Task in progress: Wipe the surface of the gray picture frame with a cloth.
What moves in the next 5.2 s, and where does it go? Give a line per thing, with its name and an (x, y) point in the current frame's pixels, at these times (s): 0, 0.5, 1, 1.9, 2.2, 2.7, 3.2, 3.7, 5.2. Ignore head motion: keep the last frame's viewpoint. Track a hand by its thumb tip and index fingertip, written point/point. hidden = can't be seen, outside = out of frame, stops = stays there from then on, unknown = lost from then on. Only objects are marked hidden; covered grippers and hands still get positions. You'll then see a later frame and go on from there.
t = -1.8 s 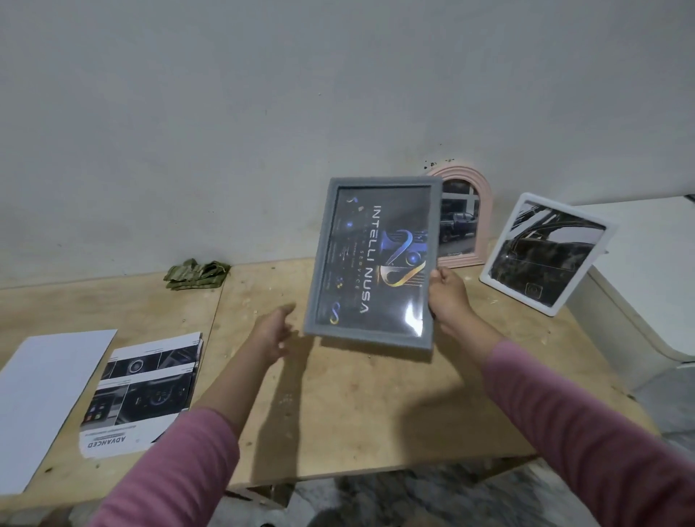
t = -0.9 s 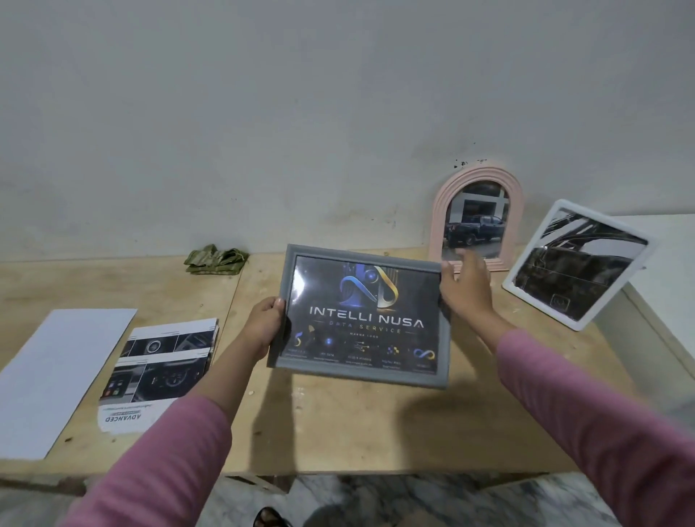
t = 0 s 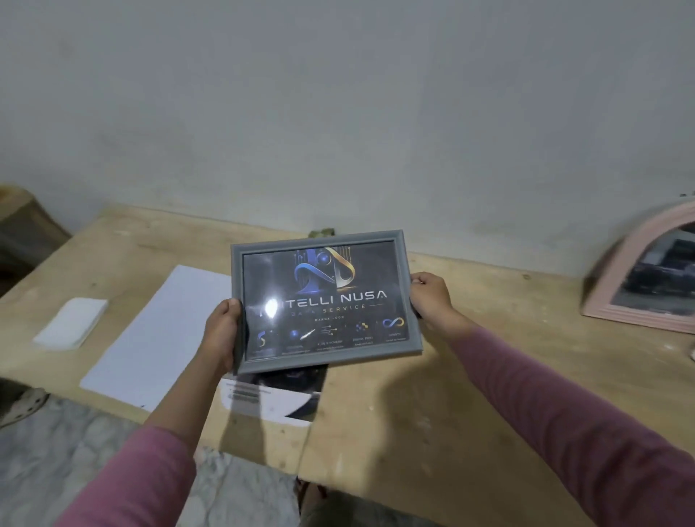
gray picture frame: (324, 302) (213, 287) (230, 281) (390, 271) (400, 271) (450, 287) (439, 279) (422, 218) (453, 263)
green cloth: (321, 233) (337, 249) (357, 238) (475, 276) (479, 322) (507, 244) (481, 290) (576, 278) (439, 290)
left hand: (239, 302)/(247, 313) (129, 281)/(139, 294) (153, 267)/(165, 275) (315, 248)/(311, 265) (323, 248)/(329, 266) (366, 250)/(369, 270) (359, 250)/(363, 274) (324, 227)/(334, 240) (357, 236)/(365, 253)
right hand: (417, 290)/(408, 292) (323, 263)/(322, 238) (346, 236)/(346, 232) (496, 288)/(484, 261) (502, 336)/(486, 321) (541, 274)/(522, 227) (515, 312)/(494, 275) (600, 295)/(586, 274) (486, 317)/(464, 295)

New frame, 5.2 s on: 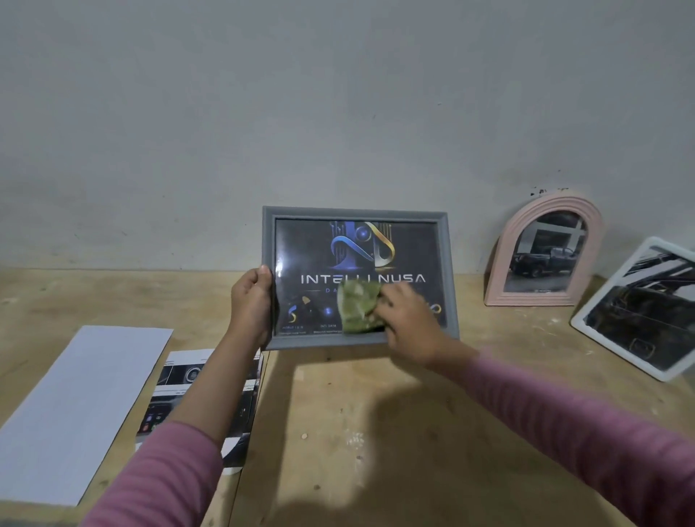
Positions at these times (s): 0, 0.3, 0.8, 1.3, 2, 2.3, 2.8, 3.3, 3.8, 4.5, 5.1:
gray picture frame: (359, 278) (364, 290) (382, 289) (364, 285) (364, 282) (358, 284) (371, 321) (367, 322) (352, 300) (365, 312) (364, 313)
green cloth: (361, 305) (361, 283) (321, 273) (330, 267) (285, 312) (291, 362) (289, 236) (280, 254) (341, 249) (319, 260) (375, 252)
left hand: (264, 266)/(274, 282) (271, 263)/(270, 287) (290, 270)/(295, 291) (270, 279)/(269, 296) (243, 267)/(275, 285) (260, 279)/(273, 291) (285, 274)/(293, 297) (276, 284)/(284, 310) (256, 285)/(266, 316) (272, 293)/(271, 323) (270, 296)/(272, 325)
right hand: (395, 324)/(372, 307) (399, 290)/(359, 267) (355, 293)/(312, 259) (370, 276)/(331, 249) (325, 329)/(283, 311) (333, 362)/(287, 359) (324, 248)/(286, 226) (297, 279)/(272, 254) (392, 266)/(343, 241) (351, 288)/(320, 252) (418, 282)/(384, 246)

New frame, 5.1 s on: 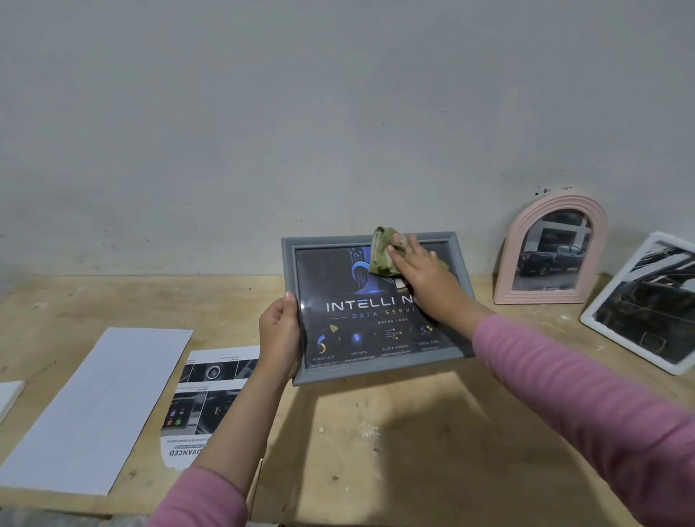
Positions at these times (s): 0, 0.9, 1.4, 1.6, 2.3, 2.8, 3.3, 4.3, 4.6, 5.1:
gray picture frame: (378, 308) (394, 303) (362, 293) (388, 291) (375, 269) (371, 279) (364, 256) (371, 275) (367, 276) (367, 306)
green cloth: (387, 251) (364, 246) (437, 243) (394, 214) (291, 299) (298, 331) (344, 348) (338, 335) (370, 337) (461, 221)
left hand: (289, 293)/(292, 319) (301, 285)/(299, 311) (274, 280)/(275, 304) (294, 278)/(306, 299) (250, 276)/(299, 280) (286, 286)/(317, 298) (274, 283)/(301, 281) (294, 276)/(312, 282) (286, 273)/(304, 281) (287, 281)/(287, 308)
right hand: (428, 279)/(395, 245) (395, 260)/(369, 245) (466, 253)/(444, 236) (417, 239)/(398, 208) (338, 323)/(296, 299) (337, 335)/(295, 329) (362, 341)/(358, 351) (367, 336)/(354, 334) (403, 346)/(385, 338) (480, 254)/(468, 208)

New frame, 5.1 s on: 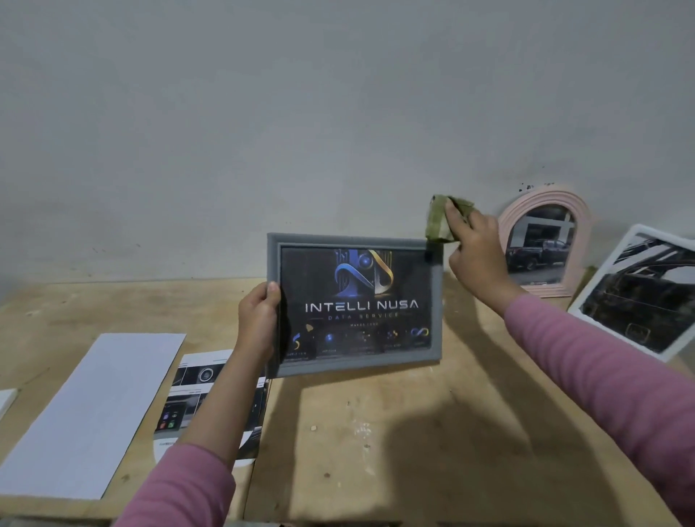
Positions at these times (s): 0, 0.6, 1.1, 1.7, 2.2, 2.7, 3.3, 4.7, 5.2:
gray picture frame: (355, 304) (373, 316) (368, 309) (329, 284) (273, 282) (185, 321) (159, 368) (370, 276) (377, 255)
green cloth: (445, 218) (449, 244) (438, 259) (413, 333) (396, 312) (324, 302) (241, 285) (249, 282) (249, 282)
left hand: (275, 281)/(275, 307) (295, 283)/(298, 308) (287, 291)/(303, 301) (253, 288)/(270, 298) (189, 281)/(192, 302) (85, 309)/(87, 332) (78, 346)/(96, 348) (301, 262)/(312, 271) (310, 246)/(319, 257)
right hand: (465, 250)/(452, 205) (474, 299)/(455, 250) (471, 308)/(445, 269) (414, 321)/(401, 325) (392, 298)/(386, 300) (320, 293)/(319, 291) (241, 277)/(234, 277) (453, 281)/(448, 271) (452, 268)/(449, 257)

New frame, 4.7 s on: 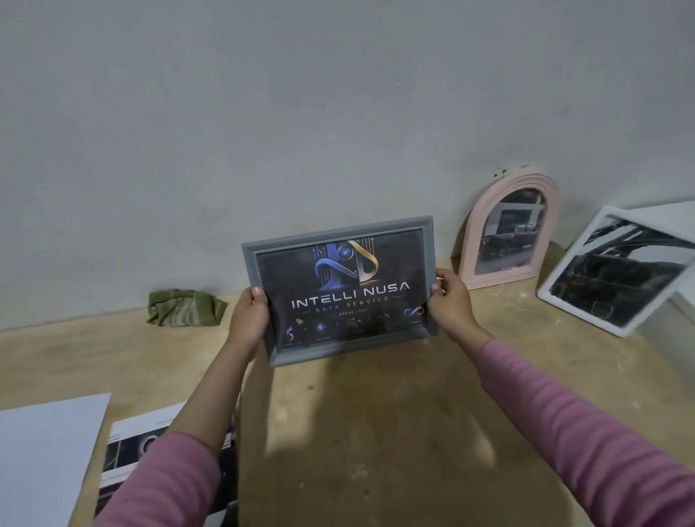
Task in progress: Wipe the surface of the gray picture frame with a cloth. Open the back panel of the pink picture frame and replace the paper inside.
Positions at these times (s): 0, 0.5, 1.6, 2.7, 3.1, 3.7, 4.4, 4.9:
gray picture frame: (343, 291) (345, 261) stops
pink arched picture frame: (510, 229) (510, 229) (508, 227) (490, 234) (506, 244) (474, 369) (489, 385) (489, 380)
brown arched back panel: hidden hidden hidden hidden hidden (488, 376) (500, 388) (496, 381)
left hand: (255, 284)/(270, 292) (262, 260)/(275, 271) (326, 279)/(313, 289) (462, 223)/(454, 214) (443, 238)/(457, 247) (412, 367)/(426, 374) (444, 387)/(443, 386) (422, 382)/(422, 384)
right hand: (435, 285)/(428, 272) (428, 265)/(422, 252) (458, 276)/(463, 263) (537, 230)/(540, 216) (580, 245)/(580, 241) (546, 398)/(549, 371) (560, 371)/(542, 381) (555, 369)/(542, 379)

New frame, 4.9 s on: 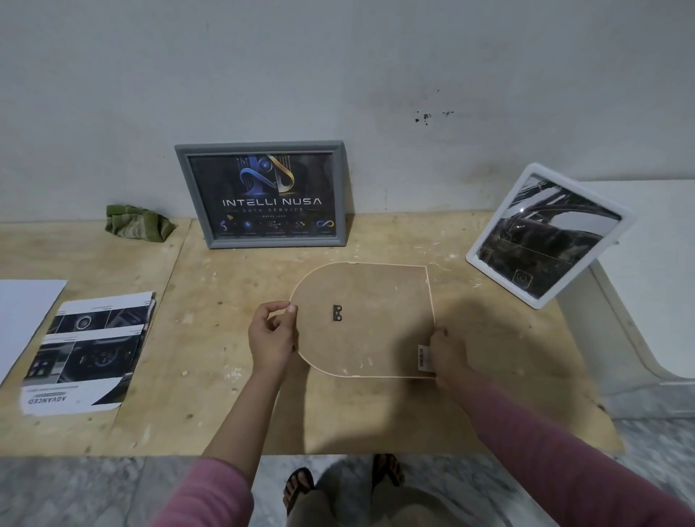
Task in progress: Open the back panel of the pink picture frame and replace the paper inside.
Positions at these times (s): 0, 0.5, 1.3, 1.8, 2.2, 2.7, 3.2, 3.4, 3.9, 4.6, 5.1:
pink arched picture frame: (364, 319) (359, 314) (351, 334) (323, 342) stops
brown arched back panel: (364, 319) (359, 314) (351, 333) (324, 340) (322, 335) (393, 333) (490, 366) (491, 362) (457, 381) stops
left hand: (292, 306)/(290, 307) (296, 302)/(297, 297) (275, 322)/(284, 339) (249, 331)/(253, 344) (246, 331)/(251, 342) (318, 329)/(318, 345) (412, 362)/(407, 370) (419, 372)/(412, 377) (385, 341)/(377, 329) (316, 357)/(276, 345) (308, 357)/(270, 343)
right hand: (441, 325)/(426, 332) (436, 318)/(421, 326) (426, 341)/(415, 332) (396, 349)/(384, 343) (391, 339)/(388, 341) (465, 342)/(462, 325) (561, 388)/(563, 386) (555, 387)/(559, 383) (468, 352)/(471, 333) (359, 343)/(368, 292) (359, 342)/(366, 299)

